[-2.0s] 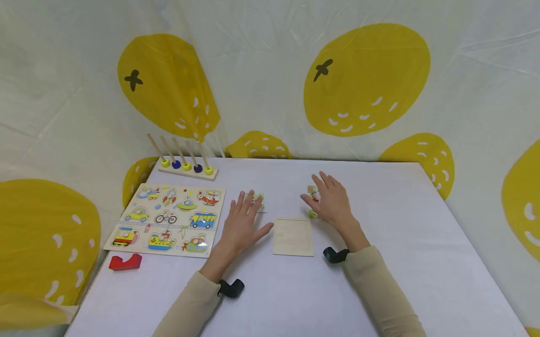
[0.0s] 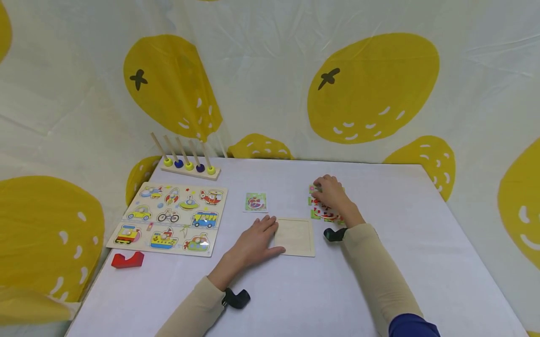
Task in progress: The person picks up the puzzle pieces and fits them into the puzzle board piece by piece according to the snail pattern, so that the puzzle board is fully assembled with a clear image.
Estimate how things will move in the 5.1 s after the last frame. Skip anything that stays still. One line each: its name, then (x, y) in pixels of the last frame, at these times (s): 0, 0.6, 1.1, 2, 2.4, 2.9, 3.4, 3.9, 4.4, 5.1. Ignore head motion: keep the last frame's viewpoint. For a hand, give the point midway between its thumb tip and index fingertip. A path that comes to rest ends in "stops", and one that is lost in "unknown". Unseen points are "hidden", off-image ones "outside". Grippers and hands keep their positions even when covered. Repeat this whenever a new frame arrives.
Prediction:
green corner puzzle piece: (313, 189) (312, 188) (308, 193) (293, 208) (287, 216) (282, 222) stops
right hand: (319, 189) (318, 185) (314, 190) (301, 206) (294, 216) (291, 222) (291, 225) (290, 225) (291, 225) (303, 205)

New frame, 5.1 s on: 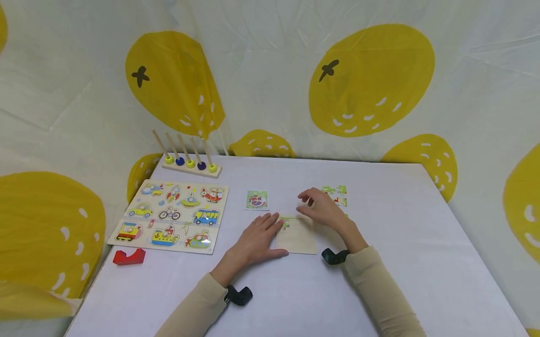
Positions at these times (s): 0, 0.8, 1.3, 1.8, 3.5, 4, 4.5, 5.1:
green edge puzzle piece: (328, 189) (328, 189) (328, 189) (327, 189) (325, 187) (320, 191) (309, 200) (300, 212)
right hand: (304, 204) (321, 190) (330, 185) (334, 188) (335, 185) (329, 191) (319, 201) (310, 211)

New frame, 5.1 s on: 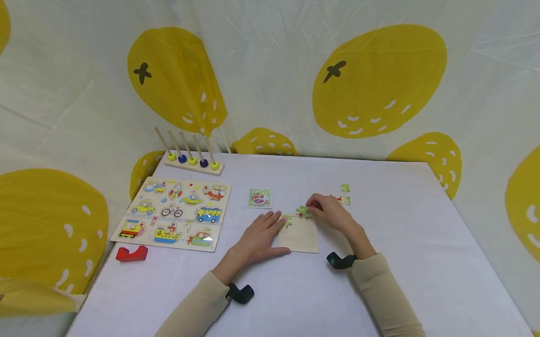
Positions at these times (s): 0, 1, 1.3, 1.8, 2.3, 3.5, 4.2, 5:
green edge puzzle piece: (303, 211) (295, 220) stops
right hand: (313, 210) (304, 218) (303, 221) (302, 223) (302, 223) (309, 213) (331, 195) (349, 188)

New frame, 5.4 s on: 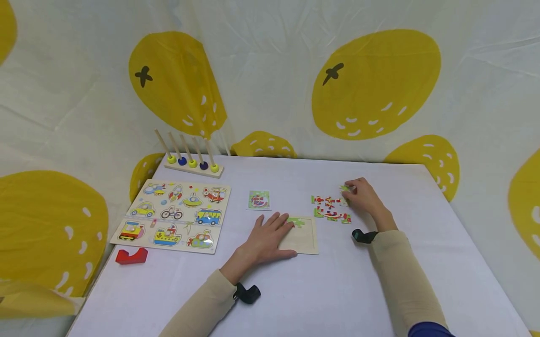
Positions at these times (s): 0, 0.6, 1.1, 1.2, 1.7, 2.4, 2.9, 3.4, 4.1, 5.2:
green corner puzzle piece: (345, 188) (345, 188) (344, 187) (344, 187) (339, 189) (326, 203) (314, 213) (306, 220) stops
right hand: (351, 190) (351, 189) (354, 185) (353, 184) (347, 187) (333, 201) (323, 211) (315, 219) (314, 222) (311, 225)

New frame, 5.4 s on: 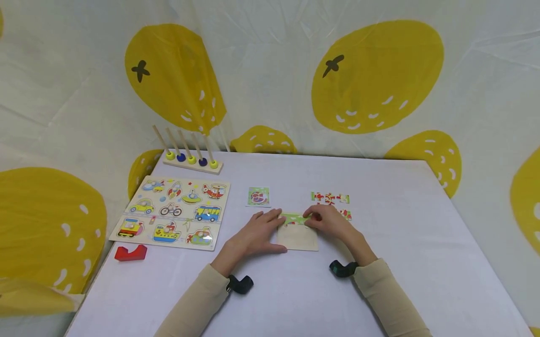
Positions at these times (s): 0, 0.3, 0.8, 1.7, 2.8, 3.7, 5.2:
green and red puzzle piece: (316, 196) (316, 196) (316, 196) (316, 196) (316, 196) (311, 200) (286, 228)
right hand: (311, 222) (310, 223) (318, 212) (323, 195) (323, 197) (320, 200) (295, 227)

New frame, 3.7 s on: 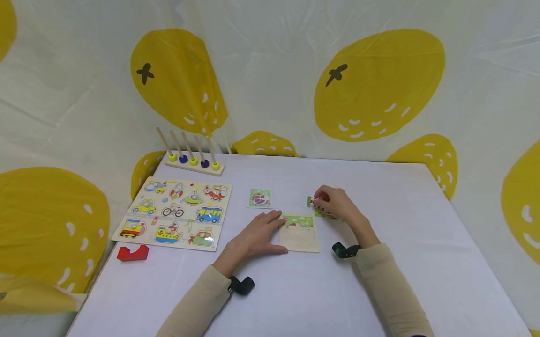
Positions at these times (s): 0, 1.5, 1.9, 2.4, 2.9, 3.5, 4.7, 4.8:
green and red puzzle piece: (312, 201) (287, 229) stops
right hand: (321, 201) (296, 228) (296, 228) (295, 229) (295, 229) (299, 226) (329, 201) (331, 200)

